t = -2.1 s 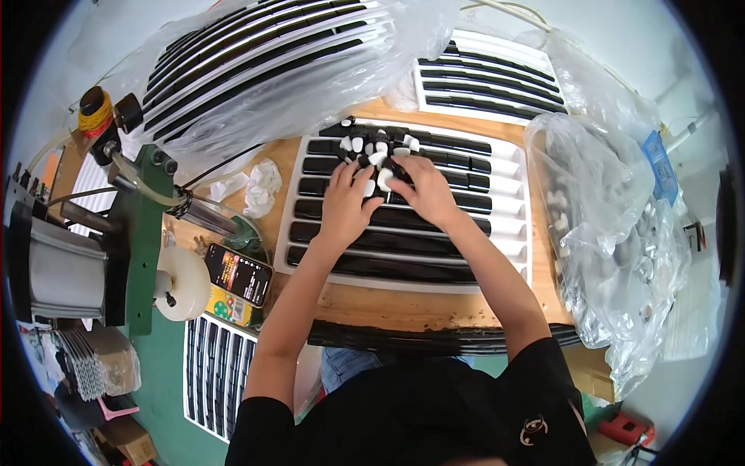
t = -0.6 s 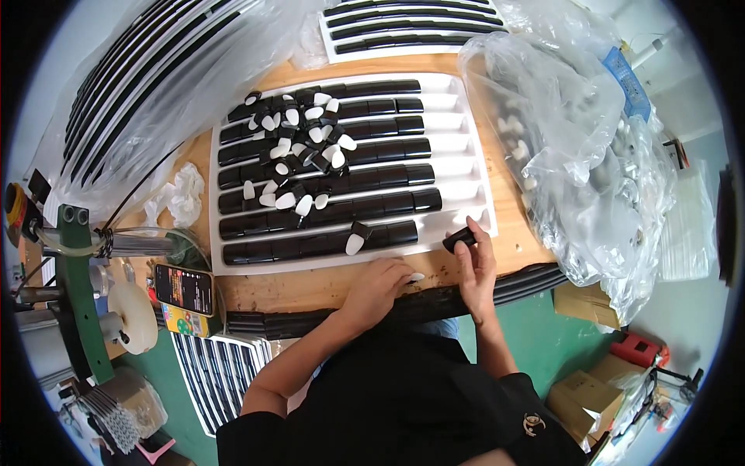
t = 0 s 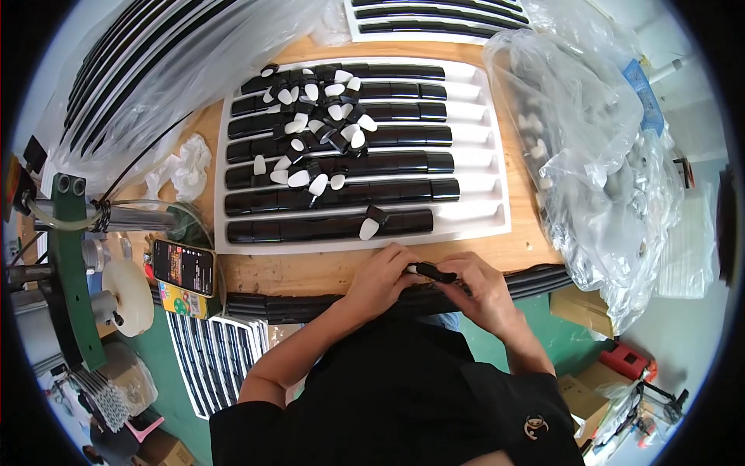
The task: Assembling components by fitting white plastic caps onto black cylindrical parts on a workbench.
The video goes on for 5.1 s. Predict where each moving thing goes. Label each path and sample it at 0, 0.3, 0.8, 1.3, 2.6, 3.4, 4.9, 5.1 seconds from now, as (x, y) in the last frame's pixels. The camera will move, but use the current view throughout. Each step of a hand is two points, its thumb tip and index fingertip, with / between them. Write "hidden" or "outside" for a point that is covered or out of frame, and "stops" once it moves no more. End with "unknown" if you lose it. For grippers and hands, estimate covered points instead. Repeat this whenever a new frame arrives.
black plastic cap: (435, 273) (418, 271) (414, 272) (411, 273) (490, 214) stops
black plastic cap: (417, 220) (417, 220) (417, 220) (417, 220) (420, 220) (446, 260) (459, 219) (458, 218)
white-tipped black brush head: (371, 224) (371, 224) (371, 224) (371, 224) (376, 228) (413, 267) hidden hidden
left hand: (414, 280)/(417, 261) (411, 280)/(416, 259) (410, 279)/(416, 257) (404, 281)/(411, 265) (376, 231)/(381, 215) (404, 274)/(408, 260) (349, 214)/(346, 199) (323, 201)/(313, 185)
right hand: (444, 283)/(442, 262) (428, 283)/(421, 266) (426, 282)/(416, 265) (425, 280)/(414, 271) (421, 234)/(430, 211) (435, 270)/(446, 249) (471, 237)/(457, 207) (468, 237)/(457, 208)

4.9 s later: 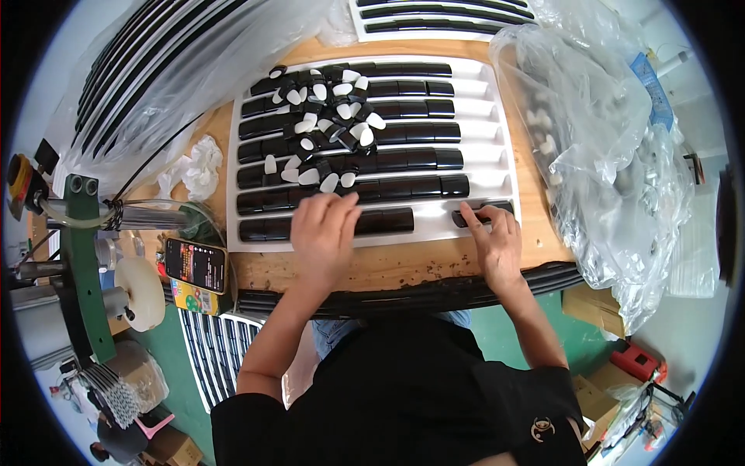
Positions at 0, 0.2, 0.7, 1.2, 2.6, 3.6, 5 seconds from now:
black plastic cap: (397, 220) (397, 220) (401, 219) (432, 263) (432, 233) (427, 219) (436, 218)
black plastic cap: (367, 223) (367, 223) (367, 223) (367, 223) (367, 223) (368, 220) (382, 254)
white-tipped black brush head: (329, 184) (329, 185) (384, 270) (404, 270) hidden hidden hidden
white-tipped black brush head: (348, 179) (348, 179) (348, 179) (348, 179) (348, 179) (348, 179) (400, 265)
left hand: (359, 212)/(355, 197) (333, 200)/(323, 184) (385, 280)/(386, 259) (403, 278)/(405, 263) (374, 245)/(370, 228) (364, 235)/(384, 219) (384, 267)/(370, 232)
right hand: (481, 235)/(467, 205) (479, 235)/(466, 205) (406, 231)/(406, 206) (428, 275)/(427, 253) (440, 247)/(434, 222) (437, 235)/(433, 214) (408, 273)/(405, 253)

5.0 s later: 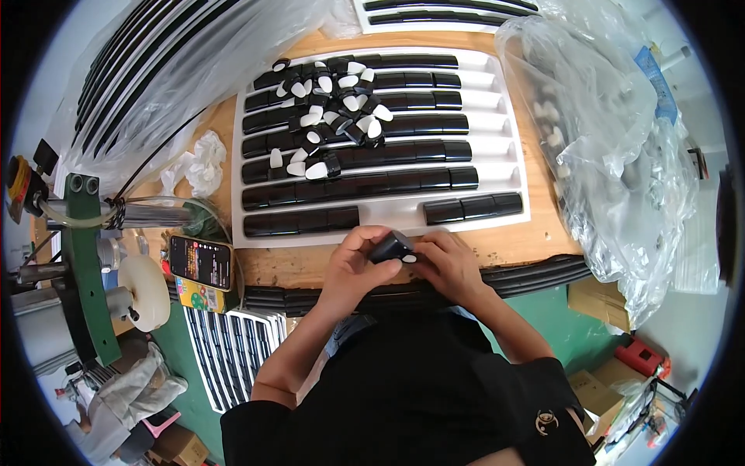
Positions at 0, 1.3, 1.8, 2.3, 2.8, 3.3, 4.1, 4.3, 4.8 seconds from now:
black plastic cap: (391, 247) (414, 261) (405, 215) stops
black plastic cap: (343, 218) (343, 218) (343, 218) (343, 218) (344, 224) (401, 270) (400, 266) (400, 267) (397, 258)
white-tipped black brush head: (375, 132) (375, 132) (375, 132) (375, 132) (409, 207) hidden hidden hidden hidden
left hand: (393, 261)/(379, 225) (401, 268)/(414, 248) (354, 235)/(353, 208) (344, 231)/(338, 208) (346, 236)/(347, 219) (393, 274)/(409, 255) (383, 270)/(399, 250) (385, 269)/(400, 253) (359, 268)/(359, 240)
right hand: (417, 267)/(414, 247) (416, 269)/(426, 256) (400, 235)/(407, 223) (401, 194)/(402, 178) (405, 218)/(415, 201) (413, 267)/(412, 251) (408, 271)/(407, 255) (410, 272)/(411, 260) (399, 271)/(397, 253)

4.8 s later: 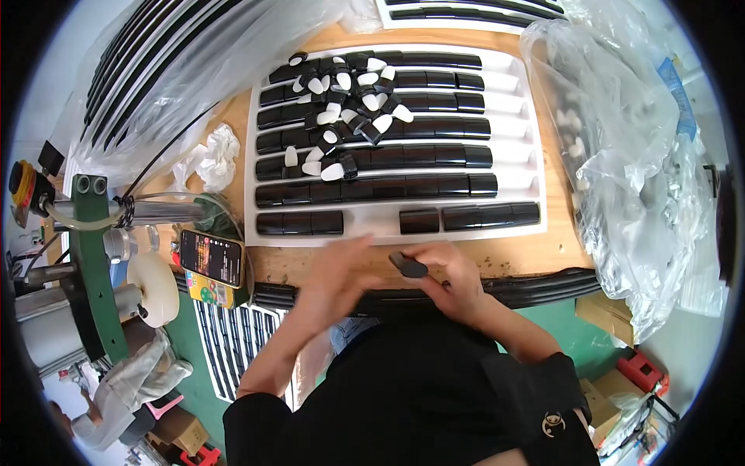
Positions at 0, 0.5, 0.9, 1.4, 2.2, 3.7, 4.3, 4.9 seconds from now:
black plastic cap: (409, 266) (379, 223) (388, 227) stops
black plastic cap: (327, 223) (327, 223) (329, 221) (322, 252) (409, 272) (332, 237) (356, 225) (357, 228)
white-tipped black brush head: (336, 171) (336, 171) (336, 172) (401, 263) hidden hidden hidden hidden
white-tipped black brush head: (380, 126) (380, 126) (380, 126) (380, 126) (380, 126) (380, 126) (402, 170) (424, 220)
left hand: (370, 272)/(371, 245) (334, 233)/(318, 210) (331, 239)/(343, 223) (329, 254)/(327, 236) (395, 279)/(402, 261) (324, 241)/(309, 218) (356, 227)/(338, 212) (335, 232)/(321, 215)
right hand: (410, 277)/(409, 260) (383, 245)/(366, 222) (357, 184)/(345, 159) (406, 266)/(398, 246) (414, 274)/(410, 257) (383, 244)/(367, 232) (376, 143)/(388, 125) (430, 232)/(429, 216)

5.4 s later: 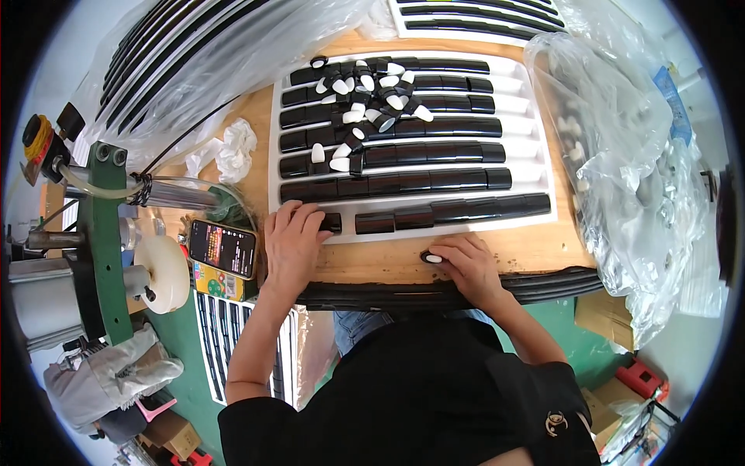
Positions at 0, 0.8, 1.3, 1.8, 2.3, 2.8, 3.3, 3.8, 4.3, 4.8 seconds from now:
black plastic cap: (328, 223) (413, 258) (419, 269) (394, 254) (367, 237) (340, 220) stops
black plastic cap: (293, 219) (293, 219) (293, 219) (293, 219) (293, 219) (293, 219) (296, 221) (307, 228) (415, 264) (414, 265)
white-tipped black brush head: (420, 113) (420, 113) (420, 113) (420, 113) (420, 113) (431, 119) (429, 255) (420, 261) hidden hidden
left hand: (325, 233)/(319, 213) (411, 277)/(428, 259) (408, 280)/(418, 258) (405, 278)/(412, 265) (407, 281)/(408, 259) (345, 224)/(322, 207) (315, 227)/(283, 213) (326, 237)/(300, 216) (413, 276)/(419, 249) (405, 274)/(415, 251)
right hand: (440, 263)/(435, 249) (423, 268)/(419, 250) (430, 271)/(423, 254) (379, 254)/(379, 229) (371, 244)/(376, 229) (419, 118)/(429, 107) (433, 259)/(434, 245) (424, 267)/(421, 248) (426, 265)/(419, 227) (431, 267)/(419, 229)

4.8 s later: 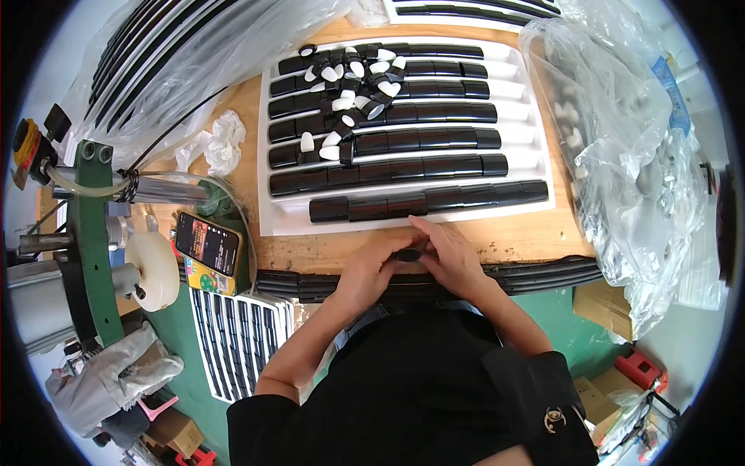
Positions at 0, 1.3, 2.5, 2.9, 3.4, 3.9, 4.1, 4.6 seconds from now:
black plastic cap: (407, 255) (285, 208) (306, 203) (300, 211) stops
black plastic cap: (495, 165) (495, 165) (495, 165) (490, 153) (501, 171) (493, 225) (475, 240) (472, 244)
white-tipped black brush head: (335, 153) (336, 156) (537, 169) (543, 179) (525, 178) (498, 231) hidden hidden
left hand: (400, 264)/(409, 241) (293, 210)/(263, 199) (315, 208)/(304, 193) (487, 171)/(498, 167) (493, 182)/(512, 160) (491, 237)/(501, 213) (476, 250)/(485, 230) (463, 255)/(473, 234)
right hand: (426, 256)/(413, 217) (350, 165)/(349, 146) (540, 179)/(543, 163) (542, 190)/(548, 177) (525, 194)/(536, 175) (479, 246)/(485, 226) (471, 251)/(481, 236) (493, 242)/(493, 227)

